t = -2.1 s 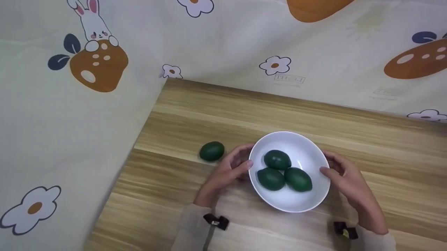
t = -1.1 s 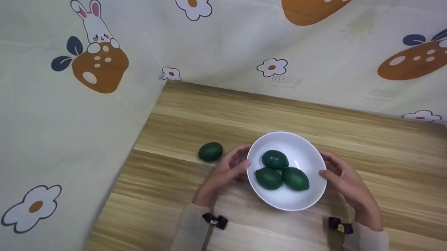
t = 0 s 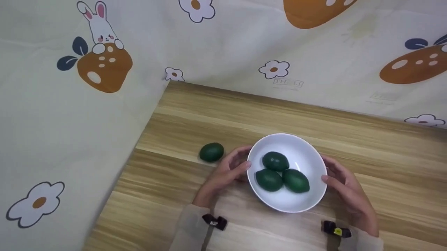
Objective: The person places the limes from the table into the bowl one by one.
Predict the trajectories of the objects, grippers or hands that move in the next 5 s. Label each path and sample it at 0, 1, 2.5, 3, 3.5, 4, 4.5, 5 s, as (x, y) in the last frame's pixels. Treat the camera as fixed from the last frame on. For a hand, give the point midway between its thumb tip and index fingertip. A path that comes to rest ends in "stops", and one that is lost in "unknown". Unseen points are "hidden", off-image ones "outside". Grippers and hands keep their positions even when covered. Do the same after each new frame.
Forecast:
left hand: (249, 157) (249, 157) (244, 158) (244, 160) (238, 154) (233, 150) (226, 145) (221, 145)

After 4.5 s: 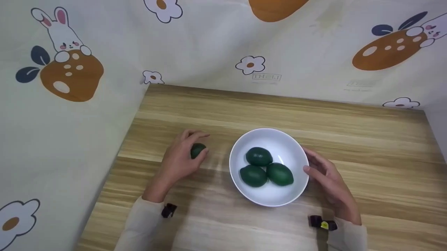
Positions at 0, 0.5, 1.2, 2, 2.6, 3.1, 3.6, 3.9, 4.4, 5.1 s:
dark green lime: (196, 151) (196, 151) (198, 152) (197, 153) (196, 153) (199, 155) (202, 154) (204, 152) (207, 149) (211, 149)
left hand: (207, 145) (204, 145) (203, 149) (201, 153) (200, 152) (202, 155) (207, 154) (208, 152) (209, 148) (210, 145)

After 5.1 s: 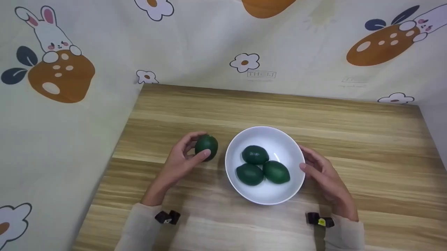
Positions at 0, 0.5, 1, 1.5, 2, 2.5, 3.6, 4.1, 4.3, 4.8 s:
dark green lime: (206, 148) (208, 146) (211, 143) (219, 144) (224, 144) (228, 143) (237, 145) (242, 147) stops
left hand: (206, 145) (208, 143) (210, 140) (218, 141) (224, 140) (228, 140) (240, 143) (246, 146) (247, 147) (248, 149)

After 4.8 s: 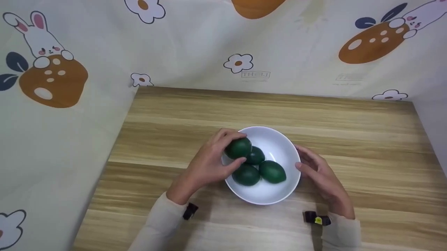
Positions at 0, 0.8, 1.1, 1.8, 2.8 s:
dark green lime: (238, 148) (235, 149) (235, 150) (239, 161) (239, 161)

